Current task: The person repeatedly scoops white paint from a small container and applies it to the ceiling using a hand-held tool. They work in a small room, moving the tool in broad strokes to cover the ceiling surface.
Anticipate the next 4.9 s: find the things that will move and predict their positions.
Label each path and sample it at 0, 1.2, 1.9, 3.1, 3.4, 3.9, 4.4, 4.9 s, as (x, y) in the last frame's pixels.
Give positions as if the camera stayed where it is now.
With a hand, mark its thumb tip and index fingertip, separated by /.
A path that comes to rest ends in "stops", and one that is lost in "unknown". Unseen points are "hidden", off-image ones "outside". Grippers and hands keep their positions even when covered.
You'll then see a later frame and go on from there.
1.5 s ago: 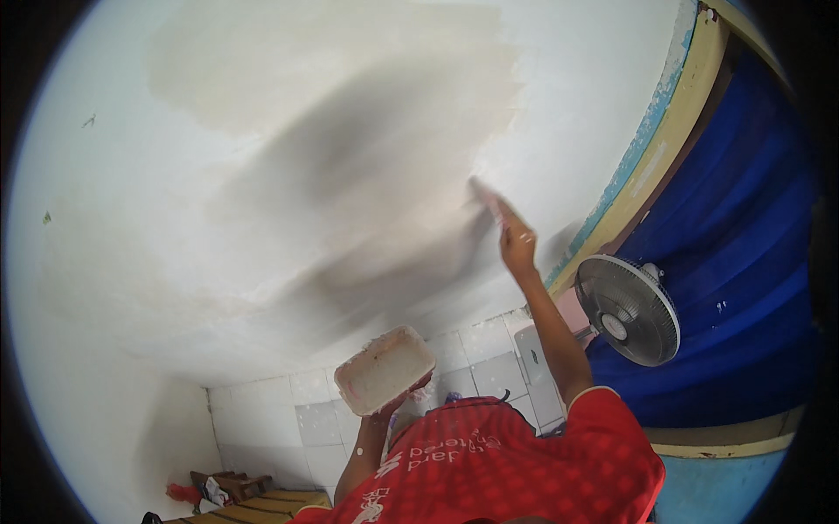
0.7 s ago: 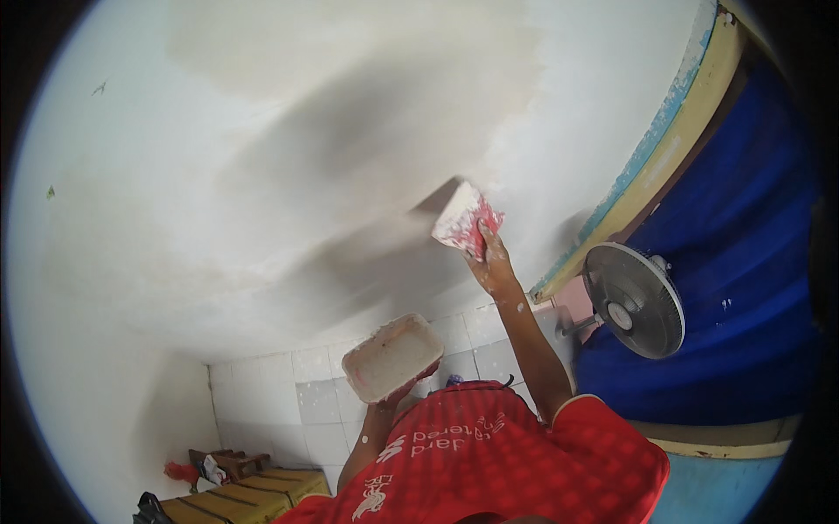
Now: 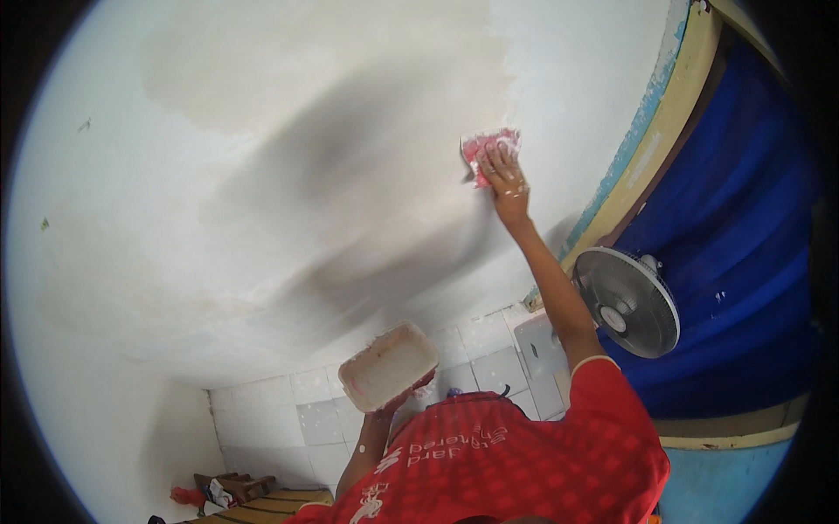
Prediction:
rectangular plastic paint tub: (388, 368) (384, 385) (382, 379) (376, 394) (372, 398) (371, 393) stops
red paint-covered scraper: (489, 153) (447, 240) (462, 227) (376, 408) (372, 416) (368, 415) (397, 382) (438, 337)
left hand: (387, 369)/(401, 340) (382, 385)/(395, 354) (403, 389)/(397, 353) (363, 387)/(378, 372) (360, 382)/(366, 364) (381, 404)/(372, 369) (371, 382)/(384, 368) (381, 390)/(391, 371)
right hand: (494, 180)/(483, 157) (455, 250)/(449, 247) (471, 245)/(457, 228) (393, 407)/(373, 402) (388, 417)/(373, 414) (381, 410)/(365, 406) (403, 378)/(400, 365) (452, 340)/(447, 328)

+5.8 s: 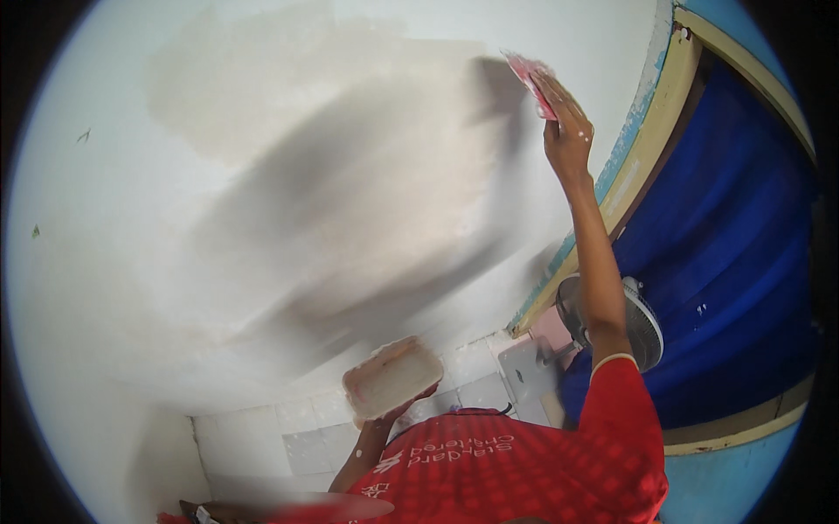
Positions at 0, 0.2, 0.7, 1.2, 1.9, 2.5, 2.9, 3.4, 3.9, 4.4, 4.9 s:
rectangular plastic paint tub: (393, 380) (397, 377) (399, 379) (408, 357) (427, 355) (428, 353) (432, 356) (434, 352) (424, 357) (419, 374) (401, 379)
red paint-covered scraper: (530, 81) (523, 74) (573, 85) (458, 140) (528, 119) (573, 92) (559, 112) (473, 194) (445, 355) (424, 393) (404, 379)
left hand: (436, 381)/(420, 352) (441, 376)/(423, 348) (416, 372)/(419, 349) (416, 345)/(425, 329) (439, 352)/(441, 331) (434, 344)/(439, 325) (459, 354)/(451, 330) (456, 342)/(462, 324) (406, 338)/(417, 327) (415, 360)/(420, 348) (377, 364)/(393, 356)
right hand: (547, 109)/(540, 79) (536, 101)/(516, 68) (575, 100)/(574, 84) (466, 152)/(464, 136) (533, 144)/(520, 119) (570, 113)/(576, 90) (563, 132)/(561, 116) (485, 196)/(476, 197) (465, 351)/(445, 346) (442, 388)/(427, 384) (425, 370)/(409, 367)

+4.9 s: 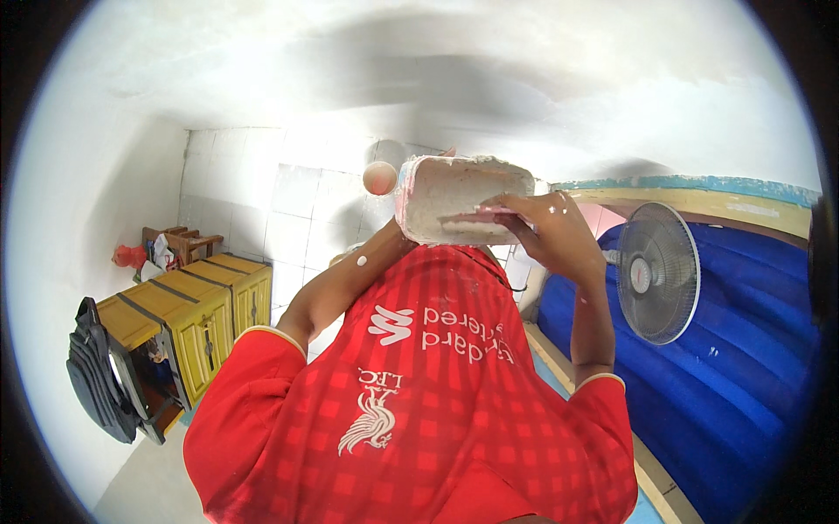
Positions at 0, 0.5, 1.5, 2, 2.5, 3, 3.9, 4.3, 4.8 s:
rectangular plastic paint tub: (464, 199) (458, 200) (451, 182) (500, 164) (519, 162) (519, 158) (514, 173) (520, 179) (513, 173)
red paint-covered scraper: (475, 216) (458, 225) (592, 175) (672, 161) (752, 105) (681, 112) (659, 125) (732, 117) (635, 119)
left hand: (449, 173)/(468, 171) (477, 208)/(489, 182) (464, 170)/(488, 164) (532, 189)/(529, 145) (554, 191)/(547, 150) (556, 184)/(548, 145) (540, 185)/(536, 153) (541, 189)/(543, 161) (547, 194)/(541, 159)
right hand: (500, 220)/(486, 207) (478, 229)/(463, 210) (596, 199)/(599, 184) (674, 180)/(675, 173) (740, 120)/(755, 105) (681, 136)/(687, 119) (665, 137)/(661, 134) (719, 132)/(735, 118) (636, 141)/(643, 121)

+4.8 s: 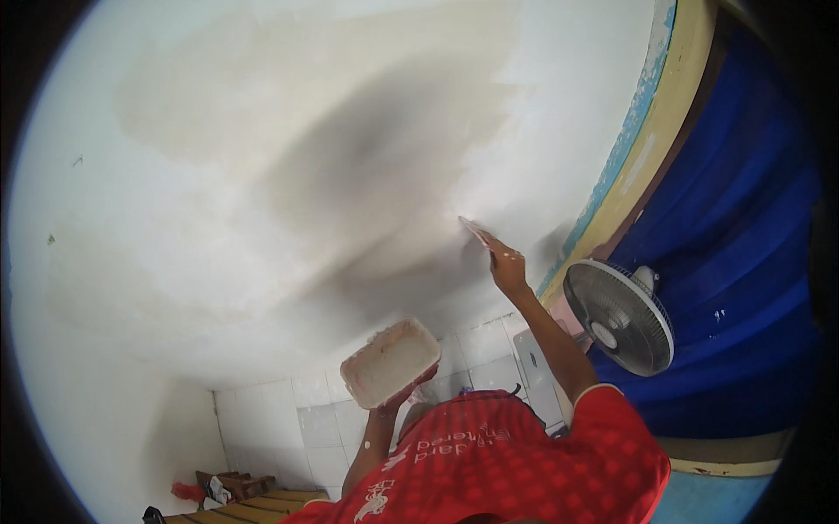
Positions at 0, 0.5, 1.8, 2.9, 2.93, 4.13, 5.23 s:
rectangular plastic paint tub: (391, 363) (389, 374) (387, 368) (409, 375) (411, 374) (403, 376) (408, 371)
red paint-covered scraper: (476, 232) (432, 170) (461, 248) (416, 361) (415, 370) (403, 394) (416, 384)
left hand: (422, 362)/(413, 336) (408, 378)/(405, 345) (372, 353)/(396, 338) (375, 353)/(399, 343) (375, 352)/(399, 342) (367, 363)/(389, 364) (382, 365)/(403, 346)
right hand: (492, 246)/(482, 227) (445, 191)/(441, 167) (478, 264)/(469, 243) (442, 353)/(429, 347) (439, 359)/(423, 353) (419, 397)/(398, 393) (429, 378)/(417, 378)

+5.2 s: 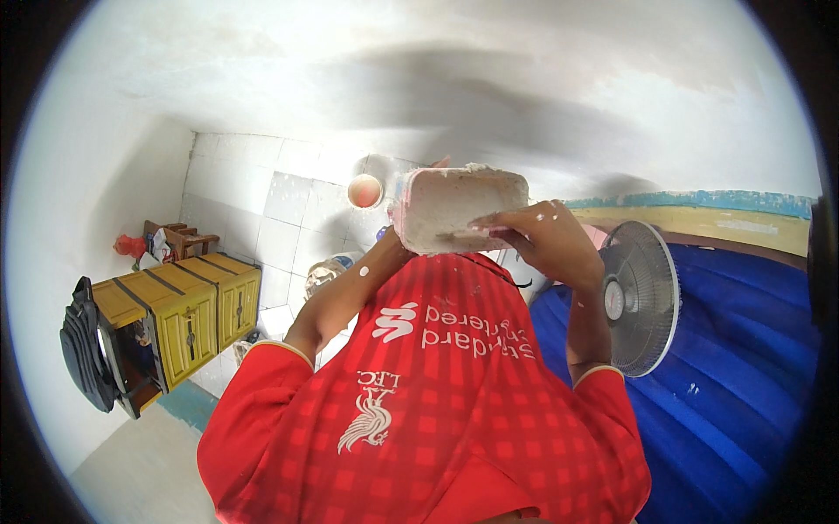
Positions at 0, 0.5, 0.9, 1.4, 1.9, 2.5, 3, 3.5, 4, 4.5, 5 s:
rectangular plastic paint tub: (460, 208) (460, 208) (458, 205) (456, 206) (451, 206) (447, 191) (443, 189) (431, 183) (431, 186) (431, 189) (432, 178)
red paint-covered scraper: (469, 232) (462, 237) (465, 229) (476, 236) (533, 207) (630, 164) (615, 101) (662, 151) (534, 104) (613, 98) (553, 139)
left hand: (436, 184)/(470, 176) (445, 169)/(457, 176) (438, 176)/(456, 174) (433, 166)/(468, 171) (434, 177)/(463, 173) (453, 170)/(478, 165) (457, 185)/(473, 167) (433, 165)/(462, 158) (427, 160)/(460, 160) (458, 200)/(466, 170) (465, 201)/(471, 171)
right hand: (489, 235)/(474, 226) (485, 243)/(471, 229) (487, 232)/(473, 221) (494, 234)/(482, 223) (547, 208)/(536, 198) (634, 184)/(633, 177) (604, 125)/(612, 96) (649, 154)/(658, 148) (537, 119)/(539, 103) (601, 121)/(610, 93) (550, 156)/(559, 137)

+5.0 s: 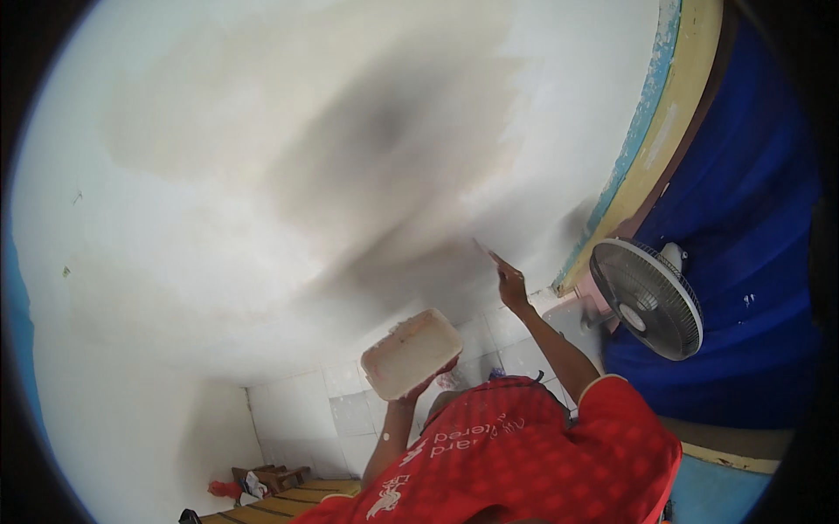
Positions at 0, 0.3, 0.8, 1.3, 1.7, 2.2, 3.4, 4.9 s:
rectangular plastic paint tub: (410, 355) (415, 363) (411, 369) (418, 363) (414, 367) (414, 367) (428, 364) (409, 379)
red paint-covered scraper: (486, 253) (551, 178) (455, 262) (498, 219) (483, 217) (549, 187) (457, 303) (405, 398)
left hand: (441, 356)/(437, 331) (419, 360)/(433, 337) (398, 361)/(418, 341) (420, 362)/(431, 335) (423, 361)/(430, 336) (406, 360)/(424, 337) (403, 354)/(420, 339) (395, 352)/(408, 353)
right hand: (495, 266)/(489, 248) (532, 190)/(543, 175) (465, 264)/(459, 252) (505, 237)/(502, 219) (487, 237)/(477, 215) (539, 199)/(548, 181) (460, 307)/(457, 300) (419, 395)/(409, 388)

